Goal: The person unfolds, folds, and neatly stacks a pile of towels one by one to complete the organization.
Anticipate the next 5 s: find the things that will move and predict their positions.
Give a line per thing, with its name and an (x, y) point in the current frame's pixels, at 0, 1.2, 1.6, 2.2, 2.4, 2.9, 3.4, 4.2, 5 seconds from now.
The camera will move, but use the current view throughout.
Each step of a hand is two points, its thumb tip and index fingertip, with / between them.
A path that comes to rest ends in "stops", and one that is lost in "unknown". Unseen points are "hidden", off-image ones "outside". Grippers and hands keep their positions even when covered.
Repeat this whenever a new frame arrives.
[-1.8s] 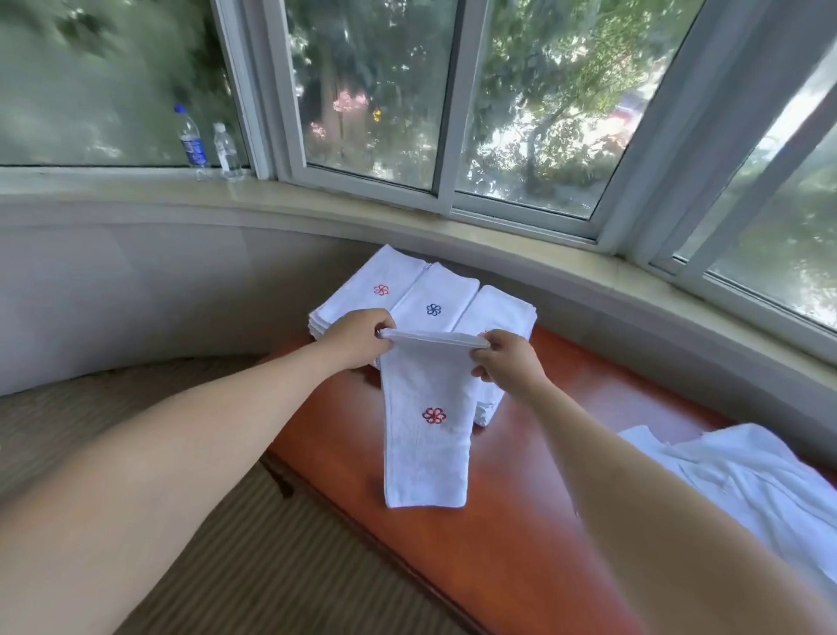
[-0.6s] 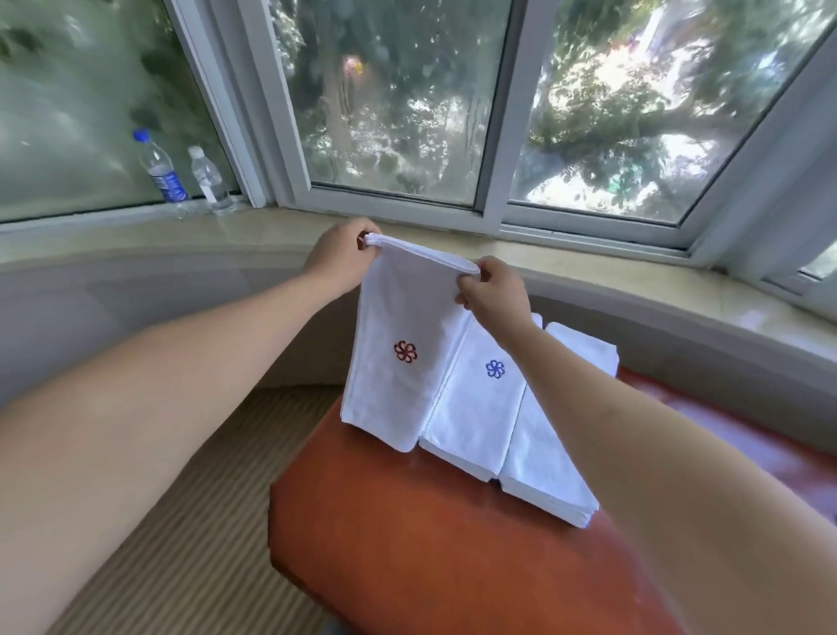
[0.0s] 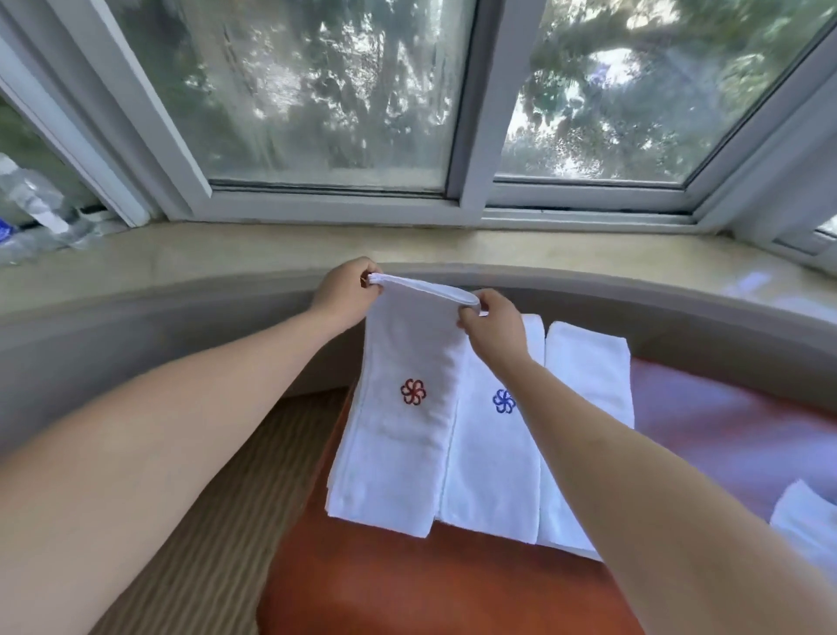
left hand: (376, 284)/(379, 282) (398, 308)/(393, 279) (409, 405)/(417, 364) (356, 528)/(366, 484) (415, 593)/(416, 536) outside outside outside outside
right hand: (468, 313)/(461, 309) (446, 320)/(460, 290) (423, 395)/(432, 362) (413, 568)/(425, 517) (456, 627)/(470, 565) outside outside outside outside

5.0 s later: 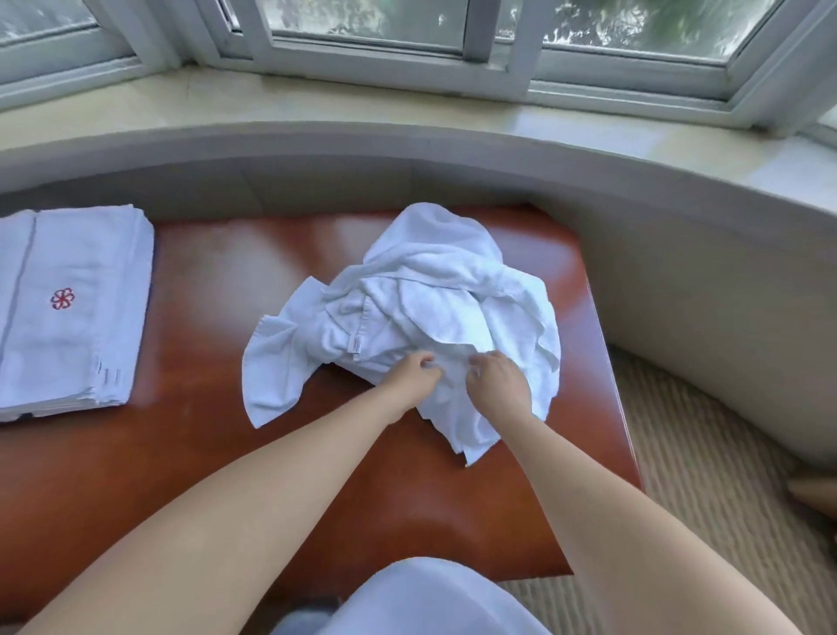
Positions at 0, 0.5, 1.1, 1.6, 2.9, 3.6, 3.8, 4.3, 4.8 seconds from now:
white towel with red flower: (458, 360) (427, 348) (283, 471) (267, 515) (129, 513) (166, 593) (192, 556) (204, 528) (121, 594)
left hand: (443, 365)/(434, 356) (385, 369)/(378, 351) (175, 531)/(183, 514) (171, 587)/(187, 577) (17, 573)/(54, 542) (51, 570)/(56, 562) (92, 584)/(98, 563) (118, 585)/(129, 586) outside
right hand: (482, 374)/(473, 373) (387, 396)/(371, 401) (210, 573)/(201, 570) (350, 495)/(360, 467) (316, 499)/(307, 511) (342, 519)/(341, 510) (343, 504)/(348, 483) (298, 454)/(304, 444) (227, 430)/(232, 429)

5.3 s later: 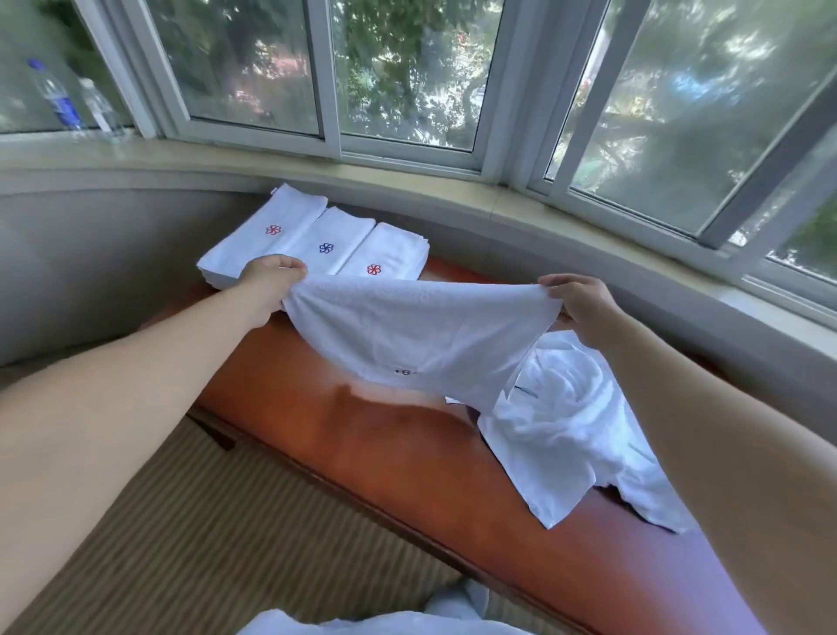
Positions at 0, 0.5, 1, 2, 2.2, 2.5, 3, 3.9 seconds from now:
white towel with red flower: (421, 334) (412, 372) (420, 389) (430, 398) (428, 401) (427, 404) (428, 404) (431, 395)
left hand: (305, 270)/(307, 268) (313, 302)/(313, 300) (322, 330)/(297, 331) (354, 380)/(343, 364) (351, 437)/(337, 423) (328, 448)/(316, 440) (331, 456)/(326, 451) (337, 430)/(336, 430)
right hand: (554, 300)/(538, 287) (544, 377)/(544, 369) (554, 336)/(541, 336) (509, 404)/(506, 391) (500, 456)/(494, 448) (506, 483)/(513, 475) (505, 491)/(519, 489) (517, 445)/(516, 453)

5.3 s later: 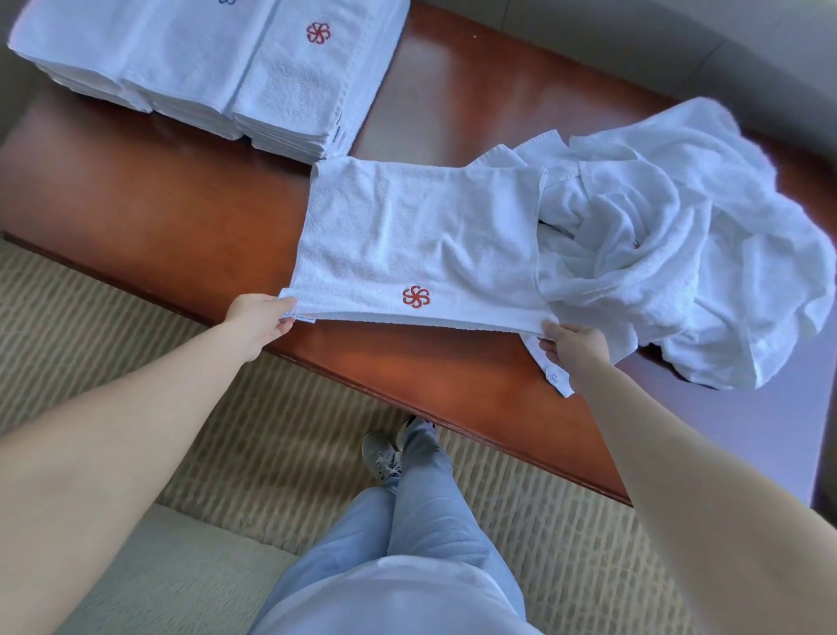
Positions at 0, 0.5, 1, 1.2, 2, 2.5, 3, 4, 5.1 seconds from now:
white towel with red flower: (421, 246) (418, 247) (408, 191) (434, 130) (388, 310) (391, 290) (386, 307) (387, 310) (425, 324)
left hand: (295, 301)/(289, 304) (275, 287)/(269, 283) (199, 140)/(215, 95) outside (204, 183)/(214, 191) (256, 230)/(259, 240) (250, 328)/(267, 328) (354, 307)/(351, 274) (479, 283)/(490, 261)
right hand: (546, 325)/(546, 333) (571, 310)/(569, 309) (674, 174)/(673, 133) (808, 21)/(759, 62) (585, 225)/(585, 239) (536, 255)/(531, 269) (506, 360)/(497, 356) (431, 316)/(448, 284) (508, 346)/(521, 336)

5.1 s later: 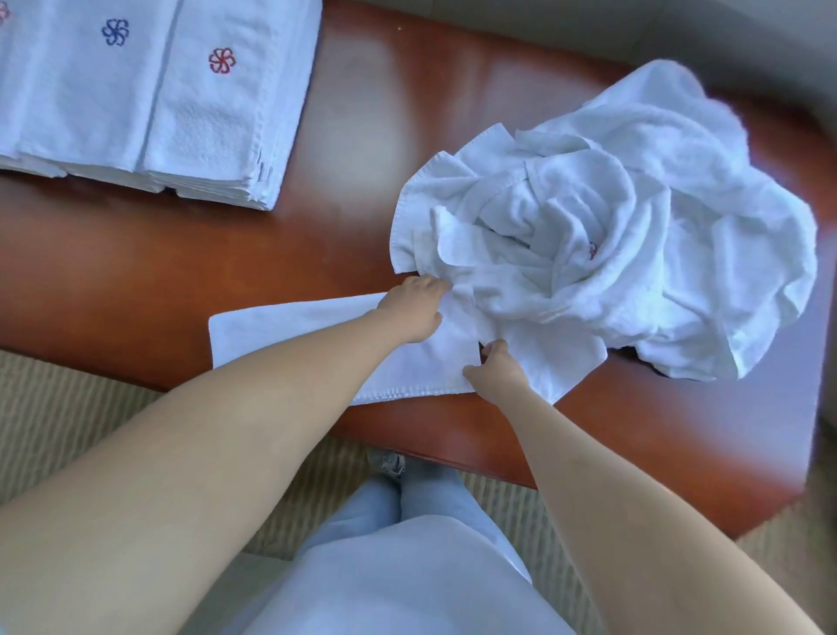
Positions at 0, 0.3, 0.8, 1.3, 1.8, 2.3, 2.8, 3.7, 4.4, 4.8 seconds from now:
white towel with red flower: (386, 360) (394, 356) (315, 320) (152, 291) outside outside outside (118, 55) (168, 90) (167, 69)
left hand: (434, 312)/(444, 283) (455, 298)/(460, 300) (327, 240)/(335, 235) (1, 181)/outside outside outside outside outside (68, 49)/(88, 8) (11, 121)/(43, 85)
right hand: (474, 371)/(488, 356) (470, 366)/(481, 354) (420, 275)/(421, 265) (161, 179)/(141, 176) outside outside outside outside (115, 44)/(125, 3) (88, 165)/(108, 121)

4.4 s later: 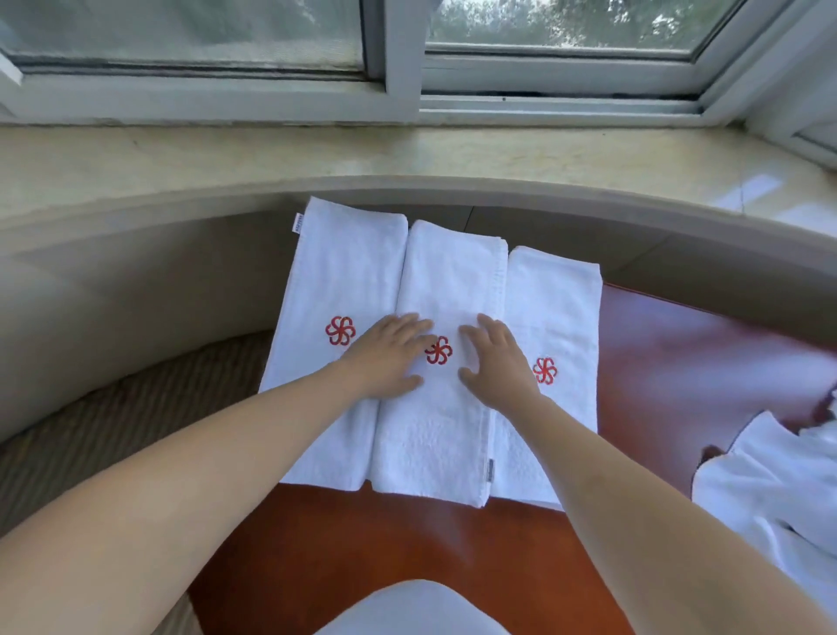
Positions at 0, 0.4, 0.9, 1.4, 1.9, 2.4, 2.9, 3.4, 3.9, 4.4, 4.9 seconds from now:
white towel with red flower: (439, 360) (542, 442) stops
left hand: (420, 375)/(432, 330) (367, 456)/(393, 412) (530, 607)/(533, 543) outside outside outside outside outside outside outside outside
right hand: (463, 370)/(466, 325) (456, 512)/(462, 452) outside/(594, 587) outside outside outside outside outside outside outside outside

